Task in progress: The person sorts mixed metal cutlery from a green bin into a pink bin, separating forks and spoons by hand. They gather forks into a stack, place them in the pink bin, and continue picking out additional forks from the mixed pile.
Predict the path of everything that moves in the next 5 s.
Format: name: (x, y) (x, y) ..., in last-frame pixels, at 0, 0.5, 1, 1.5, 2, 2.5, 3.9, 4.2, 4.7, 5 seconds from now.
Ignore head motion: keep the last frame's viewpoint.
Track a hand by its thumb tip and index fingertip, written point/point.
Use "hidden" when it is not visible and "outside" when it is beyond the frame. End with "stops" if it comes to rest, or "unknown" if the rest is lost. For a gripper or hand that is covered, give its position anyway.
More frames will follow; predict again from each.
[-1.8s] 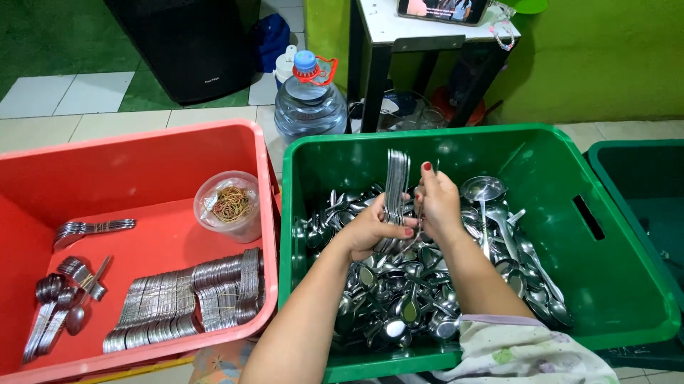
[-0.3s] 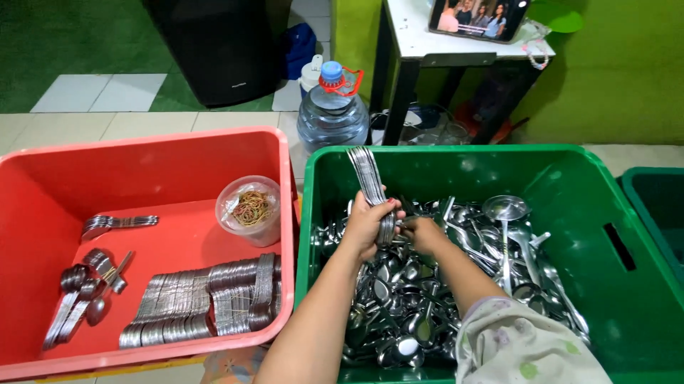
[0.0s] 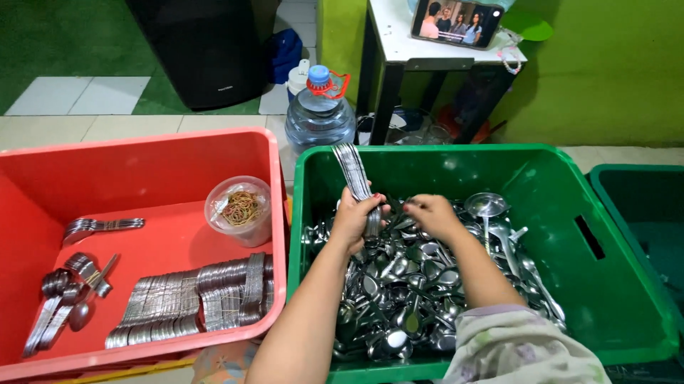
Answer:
stack of metal spoons: (358, 187) (360, 189) (410, 209) (402, 200) (392, 203) (387, 206) (374, 203) (368, 202) (365, 197) (372, 199)
metal spoon: (406, 206) (451, 213) (439, 208) (426, 202) (436, 217) (437, 218) hidden hidden hidden hidden
metal spoon: hidden hidden hidden hidden hidden hidden hidden hidden (415, 219) (444, 224)
left hand: (378, 195)/(366, 185) (383, 200)/(369, 188) (427, 242)/(417, 217) (425, 229)/(415, 212) (409, 217)/(408, 215) (396, 210)/(402, 200) (398, 219)/(386, 196) (391, 214)/(378, 192) (390, 214)/(377, 190) (395, 223)/(385, 196)
right hand: (409, 209)/(407, 210) (476, 178)/(467, 182) (454, 181)/(445, 179) (424, 190)/(425, 190) (460, 178)/(449, 186) (451, 182)/(435, 183) (413, 268)/(415, 264) (407, 279)/(412, 275) (428, 217)/(425, 217) (470, 178)/(459, 183)

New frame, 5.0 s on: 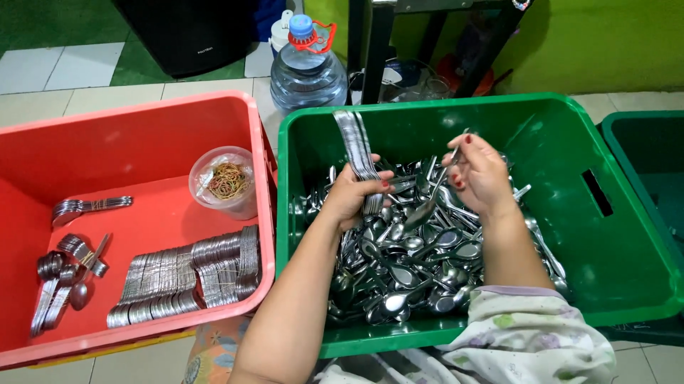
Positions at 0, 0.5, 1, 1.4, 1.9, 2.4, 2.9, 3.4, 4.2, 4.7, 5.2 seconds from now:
stack of metal spoons: (361, 162) (390, 180) (378, 170) (366, 166) (358, 165) (352, 163) (352, 162) (351, 162) (374, 165) (373, 165) (365, 161)
metal spoon: (438, 187) (411, 191) hidden hidden hidden hidden hidden hidden hidden hidden hidden
metal spoon: hidden hidden hidden hidden hidden hidden hidden hidden (411, 165) (383, 161) hidden
left hand: (386, 188)/(375, 159) (400, 203)/(407, 186) (393, 180)/(395, 168) (384, 177)/(378, 157) (378, 175)/(372, 154) (373, 172)/(364, 151) (373, 171)/(363, 150) (372, 170)/(363, 149) (396, 187)/(390, 159) (395, 183)/(386, 159) (389, 178)/(379, 154)
right hand: (467, 136)/(455, 142) (422, 155)/(417, 144) (398, 200)/(391, 193) (394, 230)/(389, 232) (406, 236)/(402, 241) (420, 209)/(414, 204) (401, 228)/(400, 207) (403, 224)/(398, 221) (418, 180)/(412, 172) (402, 180)/(401, 180) (414, 229)/(402, 207)

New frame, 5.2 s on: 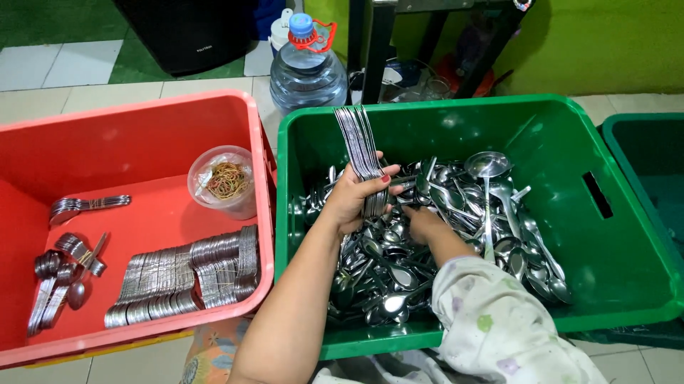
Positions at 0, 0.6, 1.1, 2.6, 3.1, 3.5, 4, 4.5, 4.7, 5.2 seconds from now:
stack of metal spoons: (364, 161) (363, 162) (360, 165) (352, 160) (351, 159) (355, 158) (393, 176) (399, 179) (380, 168) (369, 167)
metal spoon: hidden hidden hidden hidden hidden (464, 194) (446, 183) (412, 177) hidden hidden
left hand: (388, 178)/(378, 155) (386, 176)/(377, 153) (385, 178)/(372, 158) (376, 170)/(362, 154) (375, 171)/(361, 154) (379, 171)/(365, 152) (408, 204)/(408, 178) (416, 208)/(412, 182) (400, 192)/(392, 170) (392, 187)/(380, 165)
right hand: (414, 230)/(402, 208) (410, 217)/(407, 219) (450, 163)/(454, 158) (443, 227)/(440, 226) (444, 227)/(448, 230) (463, 177)/(463, 167) (471, 134)/(456, 143) (427, 149)/(424, 143) (415, 167)/(418, 161) (395, 242)/(392, 221)

